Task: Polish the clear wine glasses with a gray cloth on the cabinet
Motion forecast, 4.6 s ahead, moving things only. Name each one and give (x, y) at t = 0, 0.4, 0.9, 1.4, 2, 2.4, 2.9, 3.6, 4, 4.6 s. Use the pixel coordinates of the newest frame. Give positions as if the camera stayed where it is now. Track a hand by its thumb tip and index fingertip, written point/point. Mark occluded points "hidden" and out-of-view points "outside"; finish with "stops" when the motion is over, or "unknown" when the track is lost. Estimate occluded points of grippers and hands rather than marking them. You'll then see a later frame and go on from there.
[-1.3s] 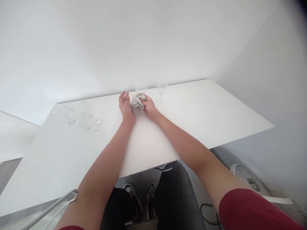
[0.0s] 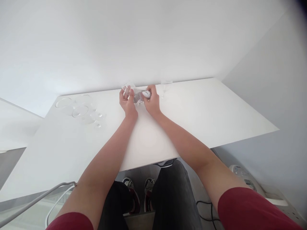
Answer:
gray cloth: (141, 96) (139, 101) (140, 102) (136, 102) (137, 103) (136, 102) (140, 99) (139, 102) (139, 103) (137, 99)
left hand: (131, 89)/(127, 88) (133, 89)/(130, 86) (130, 88)/(133, 87) (123, 90)/(126, 89) (120, 89)/(128, 92) (119, 90)/(129, 91) (121, 89)/(127, 89) (134, 88)/(133, 86) (132, 87)/(133, 85) (129, 87)/(128, 85)
right hand: (141, 93)/(144, 94) (134, 100)/(137, 97) (137, 94)/(137, 100) (137, 97)/(133, 96) (133, 102)/(134, 100) (137, 97)/(134, 96) (144, 89)/(143, 93) (133, 99)/(137, 100) stops

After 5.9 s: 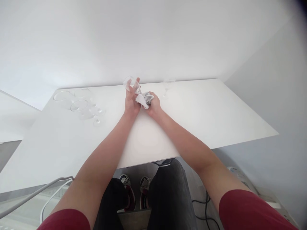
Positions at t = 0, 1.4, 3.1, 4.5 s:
gray cloth: (144, 100) (139, 106) (146, 112) (138, 100)
clear wine glass: (133, 87) (133, 90) (154, 86) (154, 82)
clear wine glass: (84, 113) (84, 113) (84, 113) (133, 79)
left hand: (132, 82)/(132, 80) (137, 86)/(127, 79) (135, 87)/(135, 90) (119, 86)/(136, 85)
right hand: (148, 87)/(147, 95) (136, 94)/(142, 105) (148, 101)/(149, 99) (131, 89)/(132, 94)

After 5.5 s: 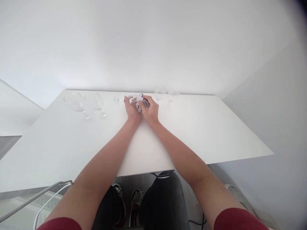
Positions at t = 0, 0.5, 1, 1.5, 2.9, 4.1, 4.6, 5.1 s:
gray cloth: (142, 102) (140, 99) (139, 101) (142, 103) (143, 100) (145, 100) (158, 98) (169, 91)
clear wine glass: (130, 100) (131, 98) (133, 94) (137, 93) (138, 90) (139, 91) (148, 97) (155, 102)
left hand: (125, 95)/(133, 98) (125, 92)/(134, 94) (128, 92)/(134, 90) (136, 92)/(140, 94) (132, 92)/(142, 93) (138, 92)/(138, 87) (133, 90)/(144, 95) (154, 101)/(159, 100)
right hand: (140, 102)/(140, 99) (139, 103)/(142, 98) (137, 109)/(135, 95) (140, 102)/(139, 94) (144, 101)/(143, 94) (149, 95)/(145, 95) (158, 95)/(158, 94) (168, 94)/(165, 87)

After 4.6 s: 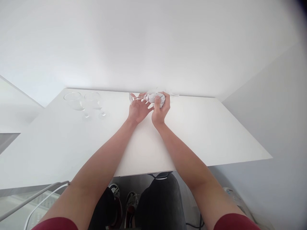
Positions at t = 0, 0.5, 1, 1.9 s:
gray cloth: (158, 99) (169, 92) (159, 97) (153, 97)
clear wine glass: (148, 98) (155, 102) (149, 99) (145, 95)
left hand: (133, 90)/(144, 95) (154, 102)/(159, 101) (146, 93)/(151, 94) (140, 92)/(147, 103)
right hand: (158, 96)/(158, 95) (168, 95)/(166, 88) (158, 95)/(160, 91) (148, 97)/(153, 89)

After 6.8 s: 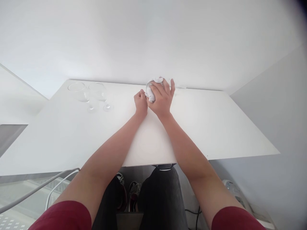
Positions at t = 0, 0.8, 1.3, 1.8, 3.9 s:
gray cloth: (154, 89) (163, 91) (142, 95) (150, 94) hidden
clear wine glass: (151, 92) (153, 95) (134, 89) (148, 92) (134, 91)
left hand: (144, 88)/(143, 98) (140, 89)/(139, 97) (141, 92)/(145, 91) (138, 84)/(151, 85) (125, 85)/(142, 87)
right hand: (149, 92)/(148, 88) (164, 83)/(162, 85) (138, 97)/(136, 93) (152, 85)/(147, 90) unknown

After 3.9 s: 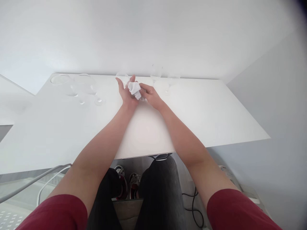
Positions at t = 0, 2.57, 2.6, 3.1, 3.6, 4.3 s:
gray cloth: hidden (141, 92) (142, 92) (144, 93) (146, 95) (162, 99)
clear wine glass: (126, 82) (129, 79) (130, 78) (145, 79) (149, 81) (169, 89)
left hand: (115, 76)/(134, 77) (135, 74)/(133, 75) (136, 75)/(133, 75) (149, 86)/(145, 78) (155, 89)/(151, 82) (149, 95)/(150, 90)

